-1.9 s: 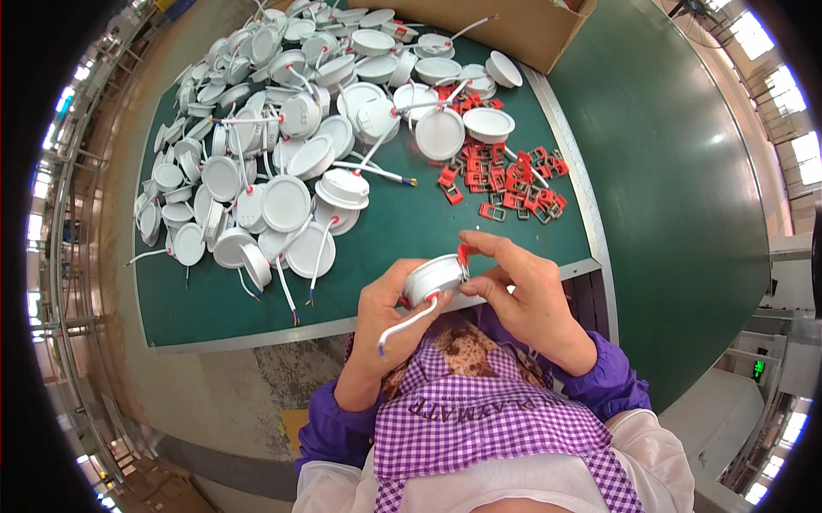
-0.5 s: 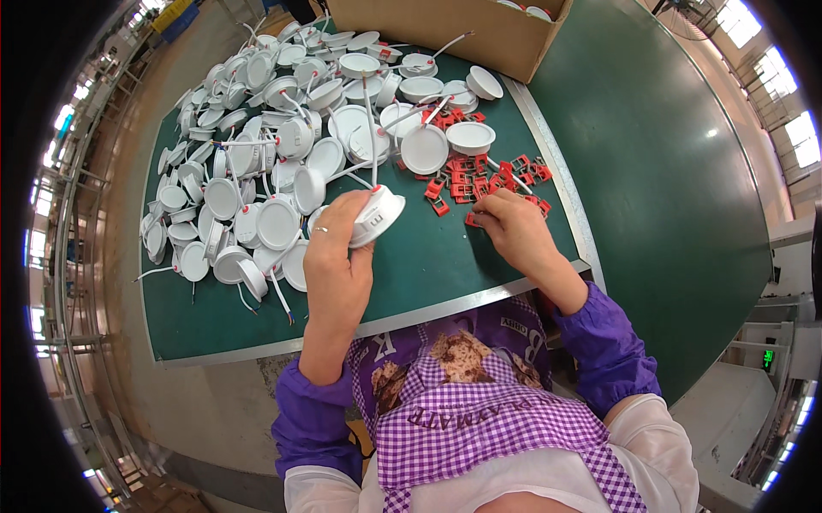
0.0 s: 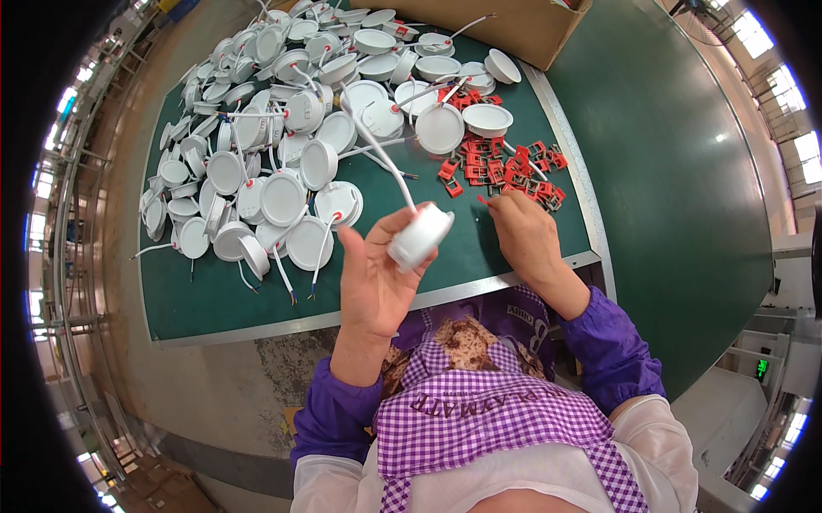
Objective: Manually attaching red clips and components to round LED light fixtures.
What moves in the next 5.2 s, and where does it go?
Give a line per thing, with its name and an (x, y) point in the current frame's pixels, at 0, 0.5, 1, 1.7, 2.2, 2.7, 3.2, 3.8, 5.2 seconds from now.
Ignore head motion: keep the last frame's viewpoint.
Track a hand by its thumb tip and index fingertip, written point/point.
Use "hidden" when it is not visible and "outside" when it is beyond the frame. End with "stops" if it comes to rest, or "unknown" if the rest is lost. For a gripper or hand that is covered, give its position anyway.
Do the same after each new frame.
round white LED light with cable: (421, 237) (439, 242) (433, 238) (434, 236) (440, 236) (444, 251) (450, 271) (429, 256) (441, 231)
red spring clip: (484, 201) (481, 193) (455, 219) (455, 217) (459, 216) (469, 229) (467, 245) (400, 238) hidden
red spring clip: hidden hidden hidden hidden hidden hidden hidden (521, 157) (475, 213)
left hand: (382, 230)/(406, 203) (444, 248)/(423, 214) (447, 244)/(431, 220) (452, 241)/(437, 221) (450, 239)/(438, 217) (457, 258)/(448, 239) (460, 276)/(453, 251) (420, 244)/(409, 226) (438, 242)/(429, 217)
right hand: (495, 214)/(496, 207) (486, 202)/(487, 198) (474, 244)/(469, 227) (470, 242)/(466, 225) (469, 240)/(469, 228) (474, 256)/(477, 214) (472, 261)/(467, 231) (523, 167)/(531, 163) (490, 209)/(480, 198)

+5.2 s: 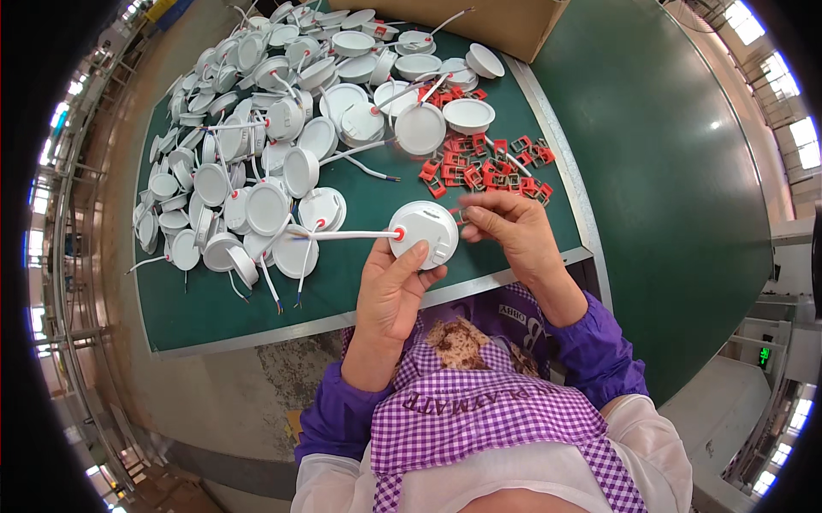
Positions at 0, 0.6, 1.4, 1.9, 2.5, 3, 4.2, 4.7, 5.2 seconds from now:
round white LED light with cable: (424, 235) (416, 238) (422, 240) (432, 249) (467, 135) hidden hidden hidden hidden
round white LED light with cable: (420, 128) (420, 128) (420, 128) (420, 128) (420, 128) (425, 127) (383, 241) (389, 248) (386, 254)
red spring clip: (459, 214) (452, 213) (447, 217) (461, 225) (499, 114) hidden hidden hidden hidden
red spring clip: hidden hidden hidden hidden hidden hidden (457, 236) (449, 237) (438, 229)
left hand: (420, 246)/(412, 220) (432, 248)/(412, 228) (435, 250)/(422, 226) (448, 267)/(435, 239) (417, 202)/(394, 162) (420, 136)/(439, 102) (372, 238)/(384, 214) (387, 247)/(378, 227) (384, 251)/(374, 237)
right hand: (473, 210)/(463, 198) (468, 220)/(466, 212) (461, 242)/(458, 229) (470, 250)/(462, 208) (484, 132)/(489, 114) (517, 109)/(517, 104) (459, 226)/(456, 220) (459, 263)/(458, 250) (452, 255)/(451, 246)

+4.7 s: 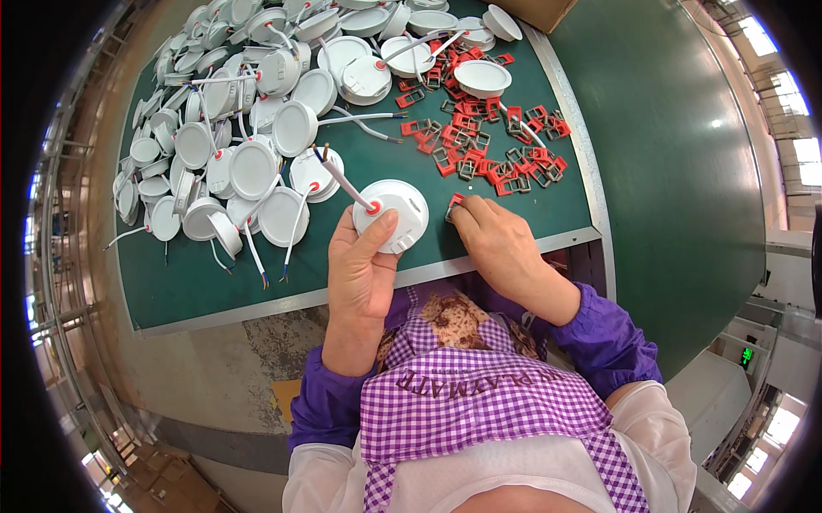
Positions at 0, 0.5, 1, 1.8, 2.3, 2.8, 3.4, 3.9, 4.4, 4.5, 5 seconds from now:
round white LED light with cable: (390, 215) (386, 223) (392, 223) (401, 230) (407, 251) (386, 243) (409, 232) (406, 228) (412, 231) (416, 234) (428, 241)
red spring clip: (455, 206) (444, 197) (423, 200) (433, 203) (440, 230) hidden hidden (384, 257) (385, 258) (389, 258) (397, 265)
red spring clip: hidden hidden hidden hidden (469, 165) (468, 163) (430, 202) (430, 206) (440, 209) (443, 208) (461, 217)
left hand: (388, 214)/(377, 192) (385, 219)/(373, 203) (405, 221)/(383, 212) (418, 240)/(392, 220) (417, 262)/(399, 238) (392, 254)/(379, 226) (422, 235)/(408, 212) (423, 232)/(409, 208) (427, 239)/(418, 215) (432, 241)/(425, 218) (443, 255)/(434, 227)
right hand: (464, 235)/(464, 221) (457, 226)/(457, 216) (440, 226)/(438, 211) (443, 227)/(445, 206) (446, 249)/(447, 217) (477, 184)/(475, 177) (454, 226)/(450, 208) (452, 230)/(444, 213) (458, 233)/(452, 222) (462, 230)/(458, 219) (465, 239)/(467, 192)

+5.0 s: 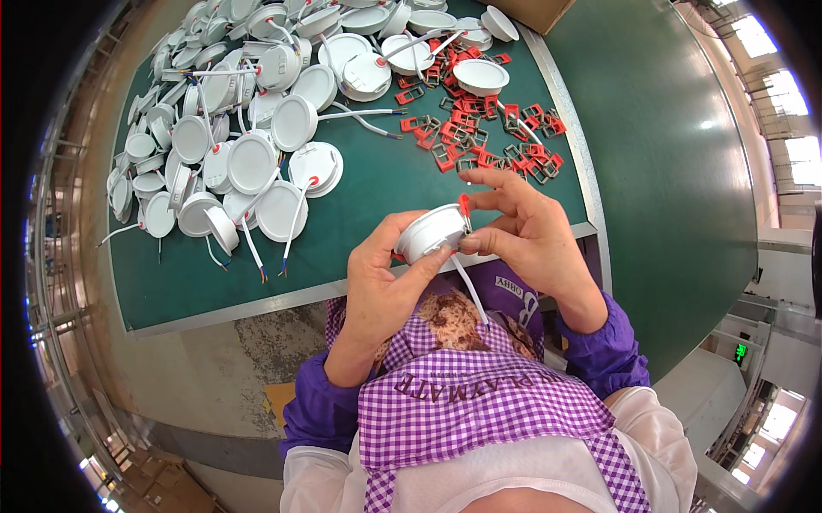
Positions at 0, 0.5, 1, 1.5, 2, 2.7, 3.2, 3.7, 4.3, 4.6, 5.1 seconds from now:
round white LED light with cable: (433, 232) (448, 188) hidden hidden hidden hidden hidden hidden hidden hidden hidden
round white LED light with cable: (315, 169) (315, 169) (345, 171) (399, 201) (384, 214) (389, 208) (397, 212) (417, 231) (376, 230) (389, 214) (396, 213)
red spring clip: (399, 258) (413, 205) hidden hidden hidden hidden hidden hidden hidden hidden hidden
red spring clip: (465, 209) (481, 164) hidden hidden hidden hidden hidden hidden hidden hidden hidden
red spring clip: hidden hidden hidden (439, 151) (440, 167) (421, 188) (426, 184) (449, 204) (344, 216) (349, 222) (358, 232)
red spring clip: hidden hidden hidden hidden hidden (472, 169) (472, 169) (472, 169) (472, 164) (456, 155) (431, 188)
left hand: (446, 247)/(437, 220) (416, 216)/(390, 159) (391, 208)/(370, 171) (410, 221)/(380, 167) (379, 209)/(359, 185) (402, 213)/(376, 194) (411, 217)/(392, 194) (424, 237)/(413, 210) (354, 218)/(346, 195) (365, 220)/(369, 202) (403, 222)/(392, 203)
right hand: (468, 232)/(469, 185) (473, 183)/(466, 160) (501, 56)/(494, 53) (443, 162)/(448, 147) (441, 179)/(445, 169) (438, 212)/(437, 196) (442, 207)/(443, 196) (451, 226)/(446, 188) (478, 171)/(475, 159) (469, 171)/(464, 157) (445, 189)/(448, 175)

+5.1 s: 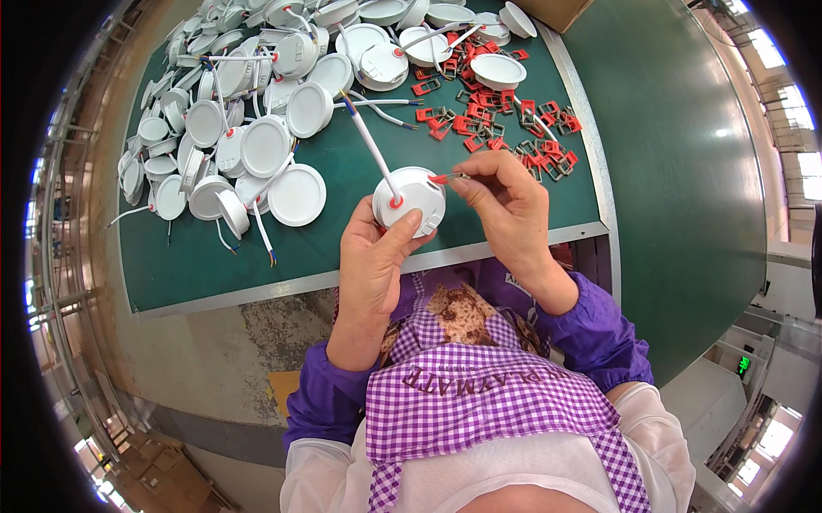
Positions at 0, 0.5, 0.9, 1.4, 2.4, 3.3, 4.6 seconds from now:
round white LED light with cable: (295, 195) (295, 195) (295, 195) (295, 195) (300, 191) (366, 155) (423, 198)
round white LED light with cable: (265, 146) (265, 146) (265, 146) (265, 146) (265, 146) (304, 147) (323, 170)
red spring clip: (370, 221) (379, 232) (382, 231) (381, 246) hidden hidden hidden
red spring clip: hidden hidden hidden hidden hidden (489, 142) (461, 172)
left hand: (415, 212)/(405, 193) (419, 213)/(402, 193) (427, 217)/(410, 195) (428, 230)/(415, 212) (336, 192)/(314, 162) (385, 175)/(367, 127) (435, 210)/(418, 185)
right hand: (459, 181)/(462, 167) (451, 208)/(448, 192) (458, 210)/(453, 199) (453, 216)/(460, 182) outside (491, 152)/(491, 138) (470, 187)/(478, 176)

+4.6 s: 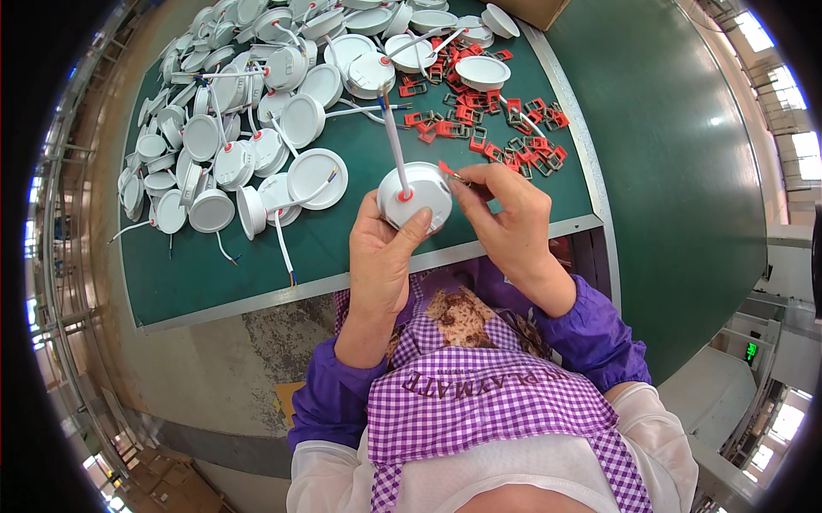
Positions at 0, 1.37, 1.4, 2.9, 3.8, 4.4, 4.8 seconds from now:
round white LED light with cable: (414, 199) (410, 210) (410, 214) (394, 189) (436, 212) (458, 189) (463, 182)
red spring clip: (450, 172) (443, 185) (443, 187) (425, 208) hidden hidden hidden
red spring clip: hidden hidden hidden hidden (514, 163) (469, 165) (479, 161)
left hand: (426, 210)/(409, 187) (424, 226)/(402, 204) (423, 228)/(401, 208) (383, 188)/(373, 166) (440, 216)/(433, 196) (468, 197)/(455, 186) (481, 193)/(468, 173)
right hand: (459, 186)/(466, 174) (455, 218)/(456, 203) (453, 221)/(455, 206) (526, 133)/(526, 133) (513, 164)/(521, 142) (485, 182)/(489, 166) (496, 187)/(493, 171)

